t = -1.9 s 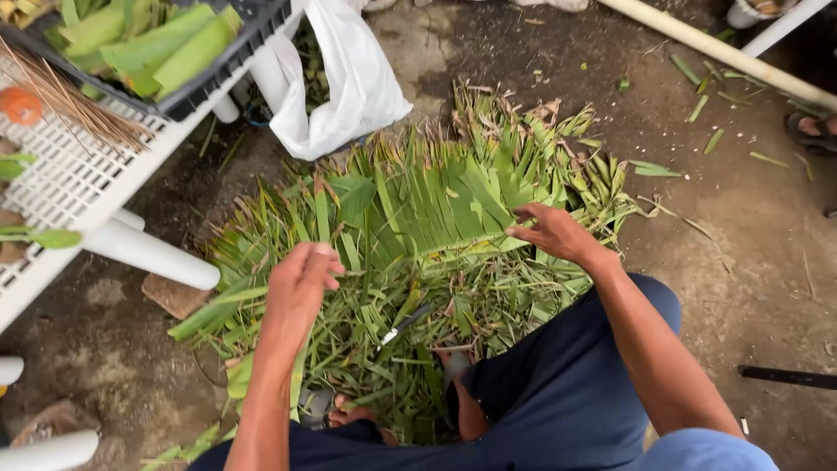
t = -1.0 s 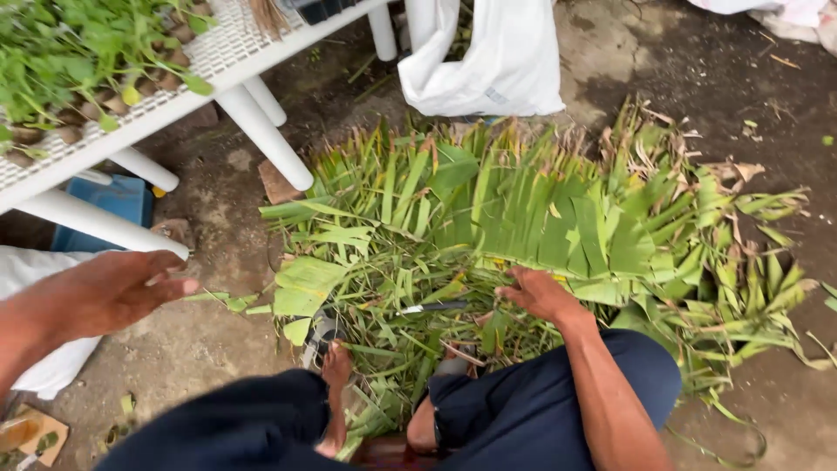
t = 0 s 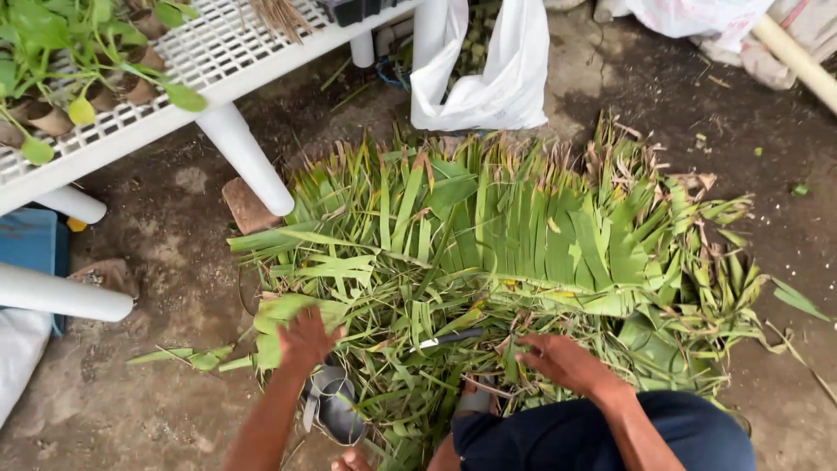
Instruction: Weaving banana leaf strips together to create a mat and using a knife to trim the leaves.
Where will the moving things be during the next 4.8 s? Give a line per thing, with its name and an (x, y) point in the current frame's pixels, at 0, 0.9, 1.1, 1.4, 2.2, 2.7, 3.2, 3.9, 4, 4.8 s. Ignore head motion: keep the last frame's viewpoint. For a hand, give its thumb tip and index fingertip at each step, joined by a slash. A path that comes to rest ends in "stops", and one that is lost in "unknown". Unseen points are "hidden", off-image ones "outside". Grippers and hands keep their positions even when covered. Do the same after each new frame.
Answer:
long frayed banana leaf piece: (298, 318) (288, 265) (270, 276) (266, 269) (339, 326) (443, 187) (396, 285) (397, 288) (402, 285) (403, 230)
left hand: (343, 329)/(310, 303) (232, 276)/(216, 288) (195, 300)/(202, 287) (178, 291)/(184, 277) (144, 334)/(169, 319) (183, 187)/(200, 172) (273, 324)/(285, 296) (410, 309)/(412, 323) (407, 299)/(416, 314) (403, 236)/(404, 236)
right hand: (520, 357)/(514, 342) (358, 448)/(354, 458) (386, 460)/(373, 431) (402, 344)/(387, 351) (489, 300)/(482, 306) (781, 131)/(728, 163) (523, 328)/(532, 332) (458, 339)/(457, 329) (457, 334)/(453, 319) (488, 328)/(489, 314)

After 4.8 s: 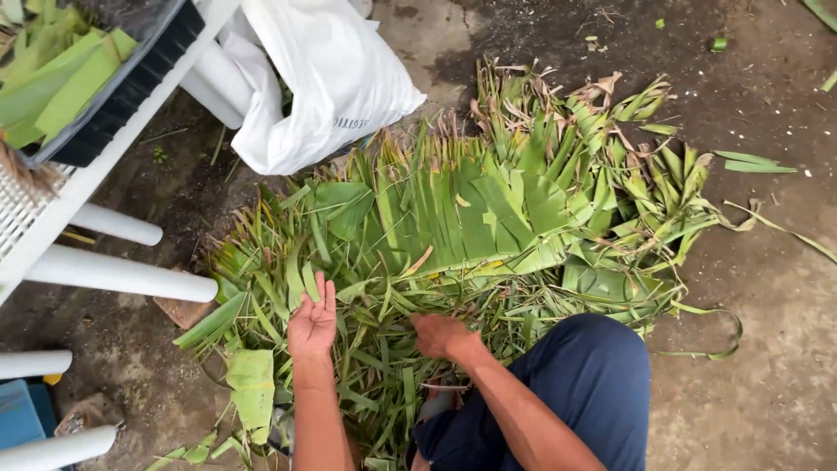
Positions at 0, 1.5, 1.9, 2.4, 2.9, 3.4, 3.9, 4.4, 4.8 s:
long frayed banana leaf piece: (301, 290) (292, 338) (315, 331) (336, 305) (342, 310) (342, 302) (345, 296) (345, 299) (332, 308)
bunch of narrow banana leaf strips: hidden hidden (401, 232) (409, 245) (378, 273) (369, 271) (370, 271) (372, 282) (382, 283)
left hand: (303, 296)/(302, 296) (282, 339)/(308, 343) (294, 336)/(319, 317) (324, 321)/(339, 297) (331, 321)/(348, 304) (352, 313)/(354, 303) (348, 313)/(353, 307) (350, 316)/(352, 309) (342, 315)/(347, 309)
right hand: (420, 341)/(422, 325) (315, 296)/(319, 289) (395, 235)/(390, 223) (394, 281)/(390, 267) (360, 312)/(360, 302) (357, 314)/(357, 306) (353, 318)/(354, 314) (354, 318)/(356, 315) (364, 310)/(364, 297)

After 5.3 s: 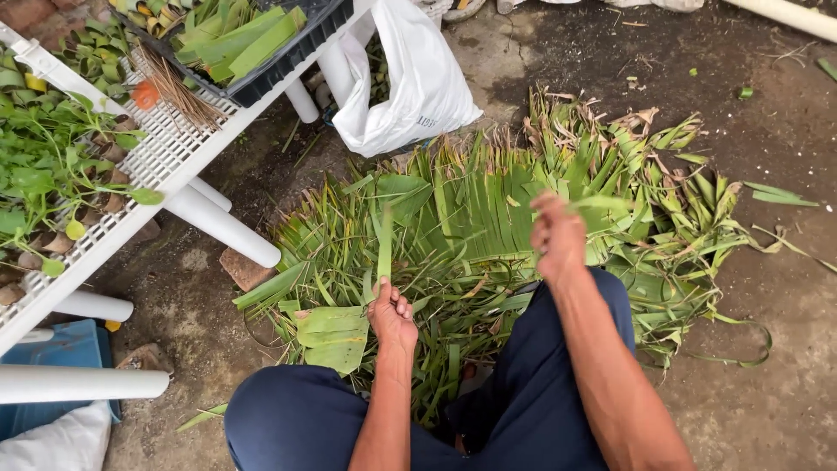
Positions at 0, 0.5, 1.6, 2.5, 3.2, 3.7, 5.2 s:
long frayed banana leaf piece: (379, 268) (399, 281) (395, 281) (394, 279) (389, 279) (405, 273) (402, 288)
bunch of narrow banana leaf strips: (582, 207) (442, 226) (432, 234) (432, 231) (457, 226) (439, 237) (440, 239)
left hand: (381, 273)/(388, 291) (386, 285)/(405, 280) (419, 283)/(430, 282) (397, 282)/(406, 272) (385, 287)/(399, 275) (408, 284)/(412, 283) (405, 288)/(414, 277)
right hand: (539, 203)/(537, 197) (419, 258)/(427, 256) (421, 262)/(424, 264) (419, 266)/(423, 260) (445, 241)/(450, 236) (417, 254)/(426, 252) (419, 271)/(425, 270)

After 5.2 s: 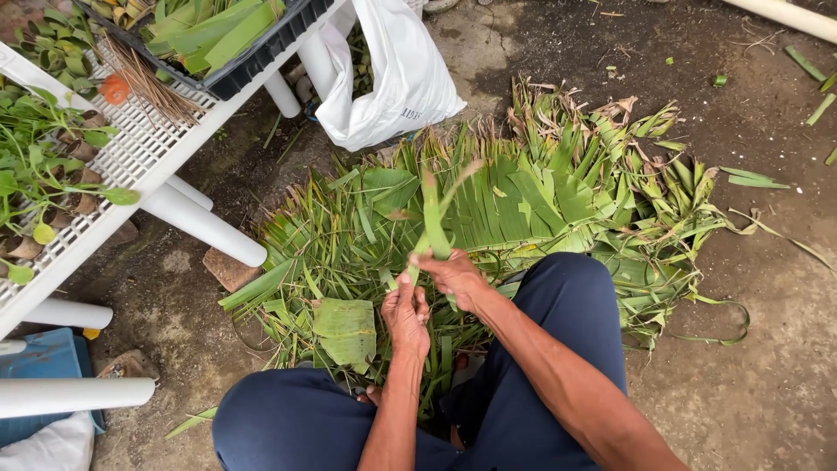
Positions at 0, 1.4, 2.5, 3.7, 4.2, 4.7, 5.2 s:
long frayed banana leaf piece: (396, 279) (395, 266) (367, 320) (359, 320) (363, 318) (355, 325) (356, 321)
bunch of narrow banana leaf strips: (435, 229) (444, 232) (438, 218) (432, 224) (479, 241) (433, 238) (446, 247)
left hand: (400, 278)/(408, 268) (407, 280)/(420, 275) (420, 295)/(433, 290) (406, 280)/(412, 274) (413, 285)/(410, 282) (434, 290)/(433, 289) (386, 297)/(400, 294)
right hand: (414, 262)/(420, 261) (429, 239)/(420, 244) (419, 258)/(425, 253) (424, 261)/(428, 261) (476, 226)/(452, 238) (415, 255)/(420, 270) (439, 257)/(430, 271)

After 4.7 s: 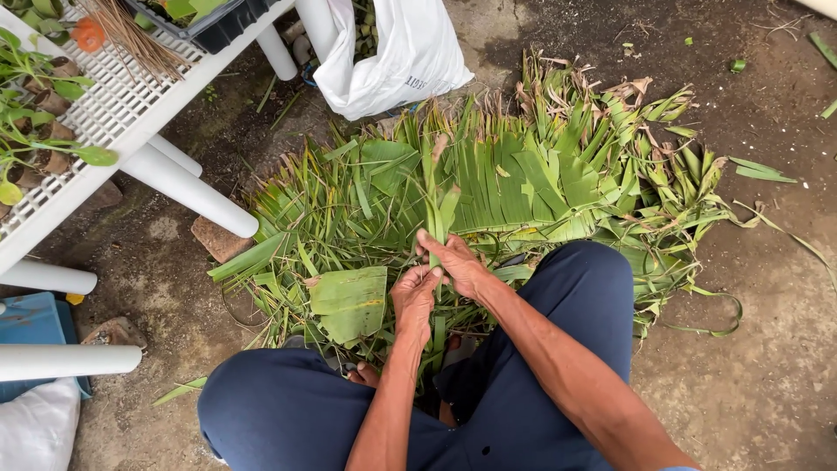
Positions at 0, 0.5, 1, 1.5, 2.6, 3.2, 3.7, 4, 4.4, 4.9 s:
long frayed banana leaf piece: (356, 301) (356, 297) (352, 299) (352, 302) (367, 243) (395, 260) (401, 260) (403, 265) (399, 263) (394, 263)
bunch of narrow banana leaf strips: (439, 216) (453, 226) (465, 225) (414, 249) (467, 226) (428, 220) (440, 220) stops
left hand: (438, 269)/(437, 268) (388, 274)/(403, 272) (418, 289)/(431, 299) (421, 301)/(426, 300) (355, 248)/(361, 234) (396, 270)/(388, 256) (413, 273)/(403, 263) (417, 276)/(410, 267) (415, 277)/(408, 267) (407, 267)/(400, 261)
right hand: (421, 233)/(425, 248) (445, 235)/(435, 250) (448, 231)/(445, 246) (407, 283)/(427, 295) (446, 257)/(452, 256) (413, 269)/(413, 263) (425, 266)/(430, 266) (428, 268)/(436, 271) (427, 269)/(433, 270) (429, 275)/(423, 262)

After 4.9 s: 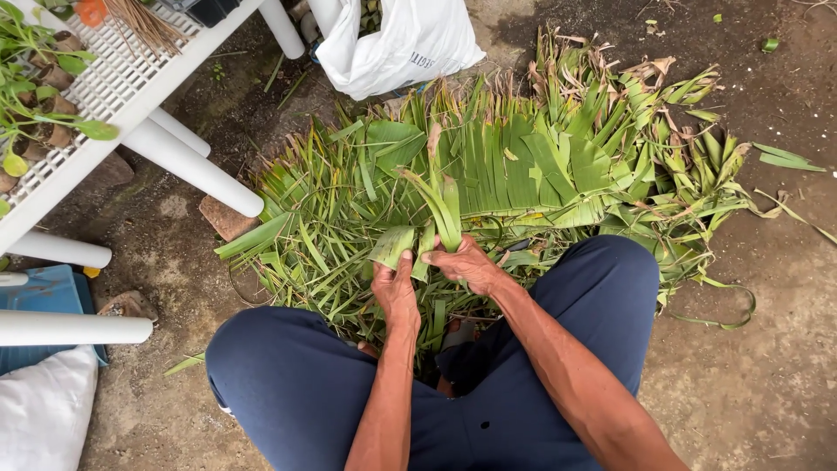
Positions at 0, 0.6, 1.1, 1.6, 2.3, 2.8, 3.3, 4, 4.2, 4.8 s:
bunch of narrow banana leaf strips: (442, 209) (558, 162) (435, 212) (443, 204) (446, 199) (448, 201) (438, 209) (451, 204) (452, 207) (436, 204)
left hand: (408, 252)/(403, 245) (383, 260)/(396, 258) (393, 265)/(403, 259) (413, 264)/(414, 262) (396, 255)/(411, 255) (401, 261)/(407, 279) (396, 261)/(402, 278) (398, 261)/(410, 262) (406, 261)/(419, 262) (422, 265)/(420, 264)
right hand: (430, 260)/(425, 247) (534, 166)/(538, 146) (415, 249)/(415, 248) (426, 246)/(426, 241) (421, 239)/(430, 238) (419, 239)/(424, 237) (421, 255)/(421, 246) (429, 244)/(430, 243) (429, 243)/(434, 242) (422, 242)/(427, 246)

